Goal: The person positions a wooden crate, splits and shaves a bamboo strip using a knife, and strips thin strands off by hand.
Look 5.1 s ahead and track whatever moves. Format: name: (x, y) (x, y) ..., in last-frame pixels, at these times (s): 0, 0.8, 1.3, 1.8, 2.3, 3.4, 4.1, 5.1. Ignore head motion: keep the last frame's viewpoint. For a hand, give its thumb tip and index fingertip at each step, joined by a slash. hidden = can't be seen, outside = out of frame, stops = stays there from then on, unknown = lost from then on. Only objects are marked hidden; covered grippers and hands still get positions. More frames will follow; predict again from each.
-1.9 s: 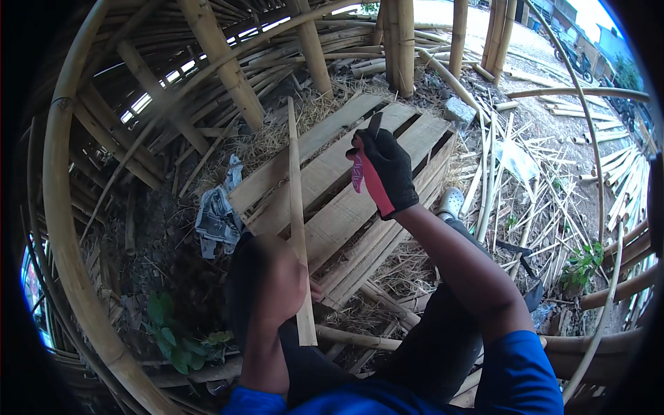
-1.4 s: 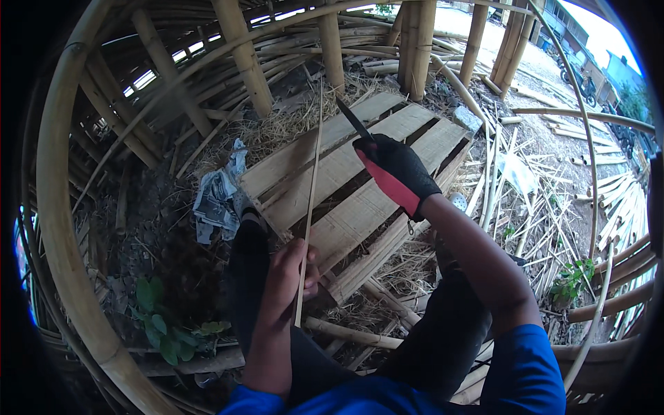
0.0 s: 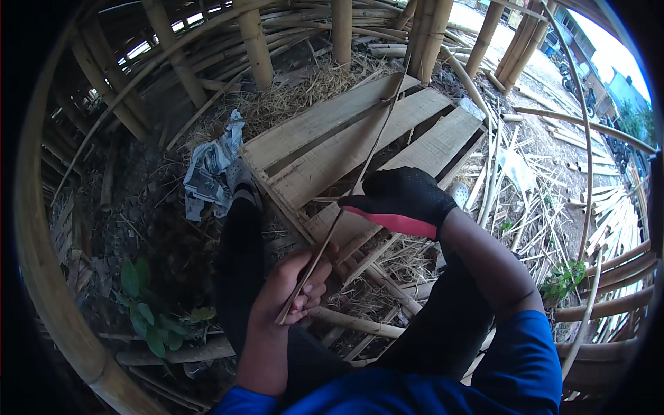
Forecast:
knife with steel blade: hidden (352, 176) (373, 139) (359, 147) (367, 138) (370, 142) (347, 172) (338, 214)
left hand: (314, 245)/(337, 248) (311, 245)/(333, 260) (315, 247)/(329, 260) (307, 250)/(320, 262) (310, 250)/(323, 261) (314, 249)/(332, 259) (320, 254)/(332, 259) (319, 253)/(346, 247)
right hand: (350, 203)/(381, 199) (361, 180)/(362, 160) (379, 124)/(391, 157) (376, 129)/(384, 147) (379, 127)/(385, 139) (381, 133)/(389, 148) (370, 153)/(377, 169) (351, 181)/(373, 209)

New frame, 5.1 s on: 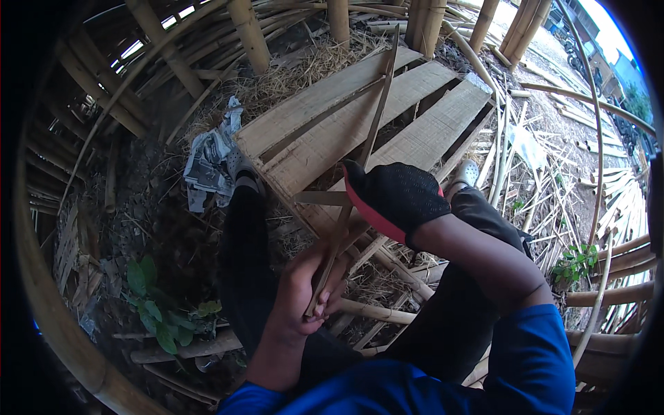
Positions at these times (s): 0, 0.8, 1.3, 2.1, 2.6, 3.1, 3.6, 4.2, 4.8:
long thin bamboo strip: (361, 169) (353, 147) (360, 148) (354, 143) (350, 145) (358, 148) (351, 148) (342, 156) (347, 161)
knife with steel blade: (338, 198) (337, 168) (367, 148) (333, 183) (329, 177) (353, 135) (332, 166) (325, 165) (345, 142)
left hand: (320, 242)/(349, 233) (312, 228)/(335, 233) (322, 223)/(346, 232) (319, 230)/(343, 226) (313, 229)/(336, 222) (319, 231)/(342, 238) (308, 232)/(330, 234) (306, 236)/(323, 232) unknown
right hand: (350, 162)/(377, 191) (344, 144)/(358, 174) (379, 124)/(391, 153) (343, 149)/(365, 177) (344, 146)/(362, 167) (364, 111)/(380, 140) (350, 129)/(366, 156) (347, 127)/(362, 157) (361, 114)/(377, 144)

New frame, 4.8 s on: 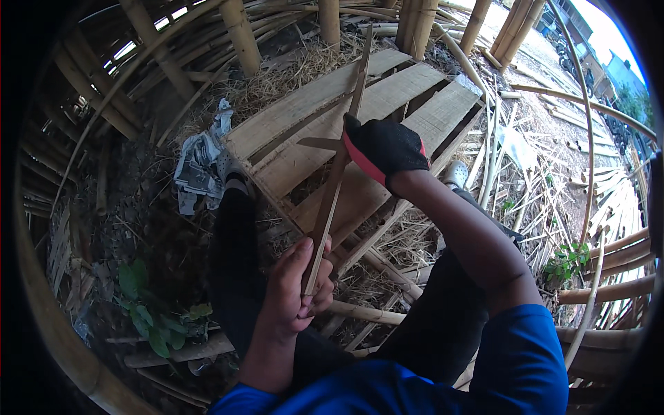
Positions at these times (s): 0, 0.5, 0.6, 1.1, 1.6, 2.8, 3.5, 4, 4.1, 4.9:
knife with steel blade: (334, 144) (337, 144) (346, 131) (334, 142) (330, 133) (333, 147) (328, 184) (335, 208) (336, 185) (343, 188)
right hand: (350, 116)/(366, 147) (355, 116)/(371, 147) (358, 109)/(372, 139) (349, 112)/(367, 143) (349, 104)/(362, 136) (350, 152)/(348, 148) (338, 168)/(369, 181) (345, 186)/(356, 183) (344, 175)/(369, 189) (348, 172)/(357, 166)

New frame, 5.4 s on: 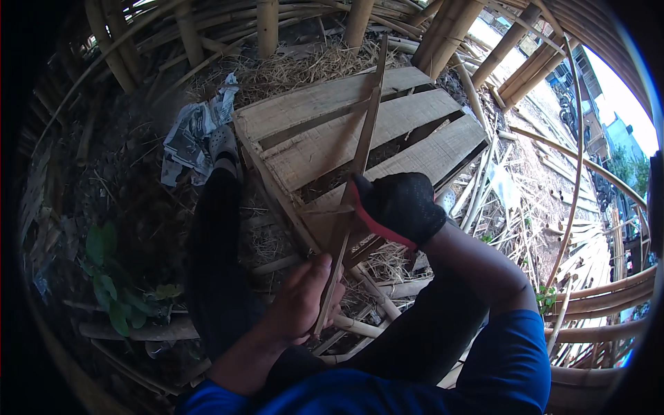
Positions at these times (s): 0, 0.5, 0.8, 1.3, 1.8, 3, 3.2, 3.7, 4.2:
long thin bamboo strip: (356, 179) (352, 181) (354, 180) (353, 182) (356, 178) (342, 183) (347, 188) (353, 178) (375, 181)
knife with steel blade: (342, 209) (341, 210) (342, 205) (356, 161) (364, 143) (343, 197) (345, 204) (371, 138) (380, 135)
left hand: (325, 250)/(339, 274) (324, 256)/(335, 281) (328, 255)/(337, 281) (326, 258)/(335, 281) (312, 245)/(328, 270) (323, 255)/(337, 278) (326, 262)/(341, 286) (297, 246)/(312, 268) (323, 248)/(337, 274)
right hand: (351, 194)/(363, 194) (357, 182)/(374, 189) (358, 175)/(373, 181) (371, 146)/(386, 159) (369, 159)/(368, 142) (361, 185)/(359, 172) (359, 186)/(372, 187) (397, 157)/(380, 146) (397, 113)/(406, 142)

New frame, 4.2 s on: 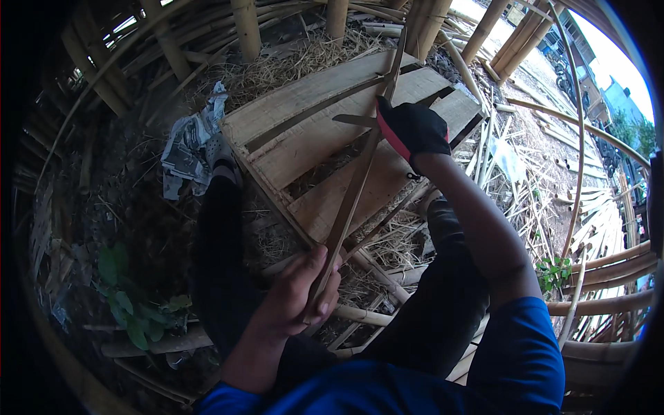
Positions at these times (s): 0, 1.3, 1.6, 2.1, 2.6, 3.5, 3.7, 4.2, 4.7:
long thin bamboo strip: (363, 168) (348, 169) (355, 163) (355, 168) (358, 178) (357, 170) (360, 169) (360, 169) (352, 170)
knife with steel blade: (368, 121) (334, 164) (347, 138) (357, 133) (365, 134) (356, 136) (367, 126) (374, 124) (341, 157)
left hand: (319, 240)/(335, 265) (313, 250)/(319, 260) (317, 253)/(319, 259) (308, 243)/(321, 261) (313, 254)/(328, 283) (307, 240)/(323, 269) (313, 242)/(329, 269) (311, 244)/(326, 270) (305, 245)/(320, 267)
right hand: (382, 97)/(397, 125) (362, 123)/(379, 153) (369, 107)/(382, 138) (376, 109)/(392, 139) (384, 111)/(400, 139) (374, 109)/(392, 141) (381, 107)/(394, 136) (391, 103)/(403, 131) (362, 127)/(378, 149)

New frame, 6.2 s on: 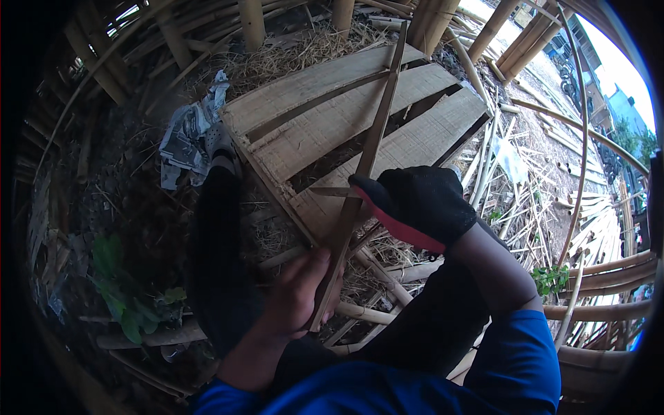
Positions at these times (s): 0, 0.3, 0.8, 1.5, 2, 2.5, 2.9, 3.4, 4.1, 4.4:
long thin bamboo strip: (364, 171) (361, 172) (352, 174) (357, 172) (351, 174) (350, 168) (356, 159) (343, 161) (341, 159) (344, 156)
knife with steel blade: (347, 192) (344, 247) (346, 243) (350, 240) (359, 184) (376, 143) (362, 116) (354, 104) stops
left hand: (320, 243)/(343, 269) (324, 251)/(348, 274) (335, 266)/(350, 282) (341, 262)/(354, 270) (333, 260)/(349, 281) (304, 241)/(325, 268) (303, 240)/(326, 254) (296, 242)/(314, 243) (296, 242)/(312, 242) (301, 240)/(312, 250)
right hand: (369, 195)/(383, 192) (364, 225)/(362, 216) (372, 217)/(365, 200) (373, 211)/(369, 194) (373, 163)/(391, 181) (391, 157)/(378, 137) (371, 115)/(380, 139) (362, 102)/(375, 127) (368, 100)/(375, 120) (365, 104)/(366, 111)

